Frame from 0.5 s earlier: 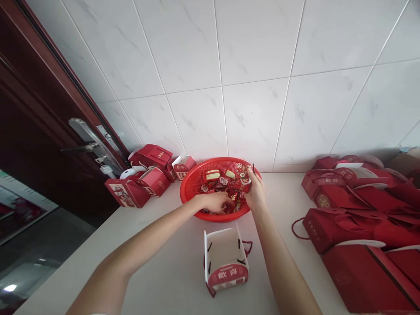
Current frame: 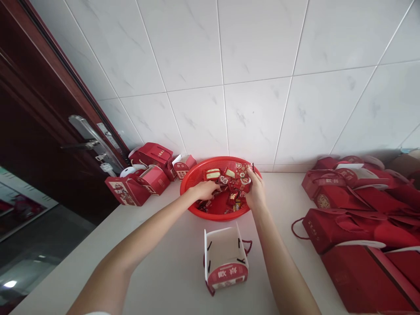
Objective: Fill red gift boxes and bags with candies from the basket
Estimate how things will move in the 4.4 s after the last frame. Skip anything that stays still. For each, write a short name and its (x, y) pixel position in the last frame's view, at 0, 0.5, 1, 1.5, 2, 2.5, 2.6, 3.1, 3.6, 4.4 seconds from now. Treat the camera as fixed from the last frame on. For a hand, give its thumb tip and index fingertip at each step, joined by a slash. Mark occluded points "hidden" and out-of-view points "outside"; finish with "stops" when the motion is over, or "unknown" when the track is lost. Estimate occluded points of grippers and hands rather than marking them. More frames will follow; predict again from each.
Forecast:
red and white wrapped candy: hidden hidden hidden hidden (224, 179) (223, 179) (222, 179) (220, 173) (218, 172) (220, 176)
left hand: (212, 198)/(220, 194) (206, 214)/(211, 207) (209, 212)/(216, 209) (223, 192)/(227, 194) (225, 184)/(223, 186) (221, 182)/(221, 184) (219, 181)/(217, 183) (224, 174)/(223, 168) (222, 175)/(218, 166) (225, 181)/(222, 174)

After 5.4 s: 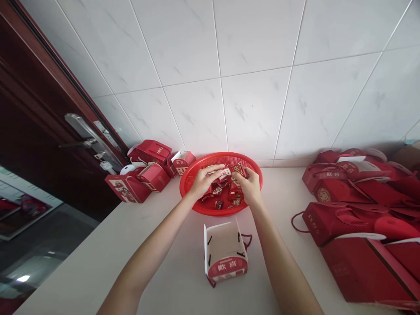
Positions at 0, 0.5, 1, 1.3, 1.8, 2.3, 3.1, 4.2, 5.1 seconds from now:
left hand: (224, 171)/(225, 167) (225, 174)/(224, 170) (219, 174)/(221, 164) (216, 173)/(221, 168) (222, 171)/(224, 173) (225, 176)/(224, 179) (232, 184)/(227, 184) (223, 170)/(224, 165) (204, 191)/(212, 189)
right hand: (233, 172)/(235, 173) (233, 171)/(236, 173) (234, 169)/(235, 169) (231, 171)/(234, 170) (227, 175)/(229, 172) (234, 168)/(235, 169) (235, 168)/(234, 171) (233, 169)/(233, 169) (245, 163)/(244, 161)

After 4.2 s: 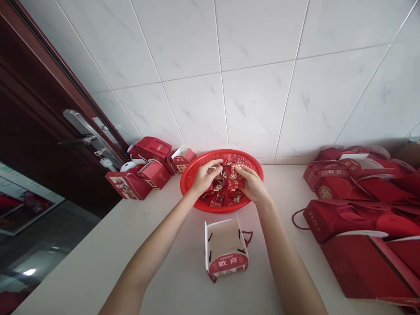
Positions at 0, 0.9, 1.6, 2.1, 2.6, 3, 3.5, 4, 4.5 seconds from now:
bunch of red candy packets: (234, 176) (244, 170) (245, 169) (244, 169) (244, 180) (238, 197) (229, 220) (228, 230) (230, 228)
small red wrapped candy: hidden hidden (210, 188) (219, 173) (212, 184) (212, 190) (213, 201) (206, 211) (206, 208)
left hand: (224, 167)/(225, 163) (204, 188)/(213, 186) (209, 192)/(211, 189) (218, 179)/(221, 166) (212, 193)/(211, 174) (216, 199)/(213, 178) (217, 210)/(212, 188) (210, 217)/(212, 207) (208, 213)/(208, 202)
right hand: (234, 166)/(234, 166) (246, 160)/(245, 158) (248, 160)/(247, 158) (246, 161)/(243, 158) (245, 167)/(245, 166) (235, 187)/(233, 184) (217, 210)/(219, 202) (218, 222)/(218, 210) (218, 223)/(215, 207)

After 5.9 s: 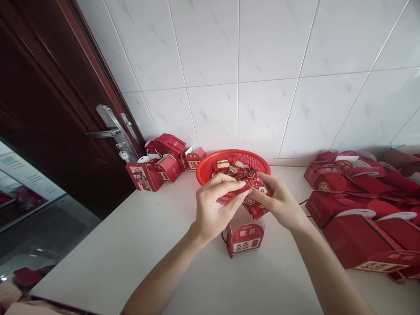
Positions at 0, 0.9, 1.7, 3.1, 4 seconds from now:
bunch of red candy packets: (255, 194) (260, 191) (279, 186) (285, 178) (271, 186)
small red wrapped candy: (239, 189) (238, 181) (236, 206) hidden hidden
left hand: (246, 190)/(250, 187) (238, 178)/(237, 180) (245, 211)/(249, 202) (256, 169)/(252, 172) (243, 202)/(252, 207)
right hand: (245, 187)/(245, 188) (252, 183)/(248, 183) (271, 176)/(266, 177) (282, 164)/(270, 166) (264, 173)/(261, 173)

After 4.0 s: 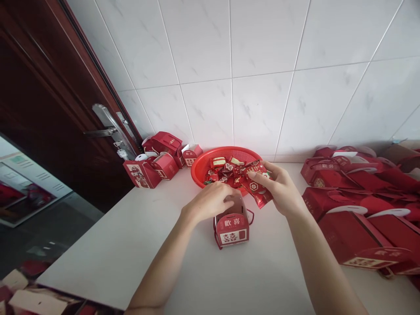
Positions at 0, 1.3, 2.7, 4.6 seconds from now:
bunch of red candy packets: (257, 184) (240, 190) (245, 176) (236, 220)
red candy packet with round emblem: hidden (211, 164) (231, 219) hidden
left hand: (233, 200)/(242, 204) (207, 160)/(204, 152) (222, 203)/(237, 209) (224, 208)/(236, 211)
right hand: (249, 171)/(248, 170) (237, 189)/(232, 177) (251, 175)/(254, 173) (245, 214)/(244, 228)

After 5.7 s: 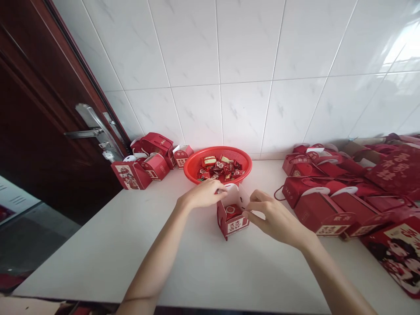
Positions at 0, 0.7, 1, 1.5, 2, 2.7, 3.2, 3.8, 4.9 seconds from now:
left hand: (229, 194)/(226, 198) (230, 201)/(231, 188) (233, 204)/(234, 190) (231, 205)/(235, 193) (233, 204)/(235, 195) (229, 204)/(231, 198) (229, 208)/(230, 201) (216, 215)/(220, 201) (236, 201)/(240, 174)
right hand: (245, 211)/(248, 221) (246, 217)/(246, 225) (244, 216)/(239, 219) (245, 215)/(241, 225) (244, 215)/(239, 221) (248, 205)/(247, 199) (254, 200)/(254, 197) (240, 210)/(233, 206) (232, 193)/(234, 185)

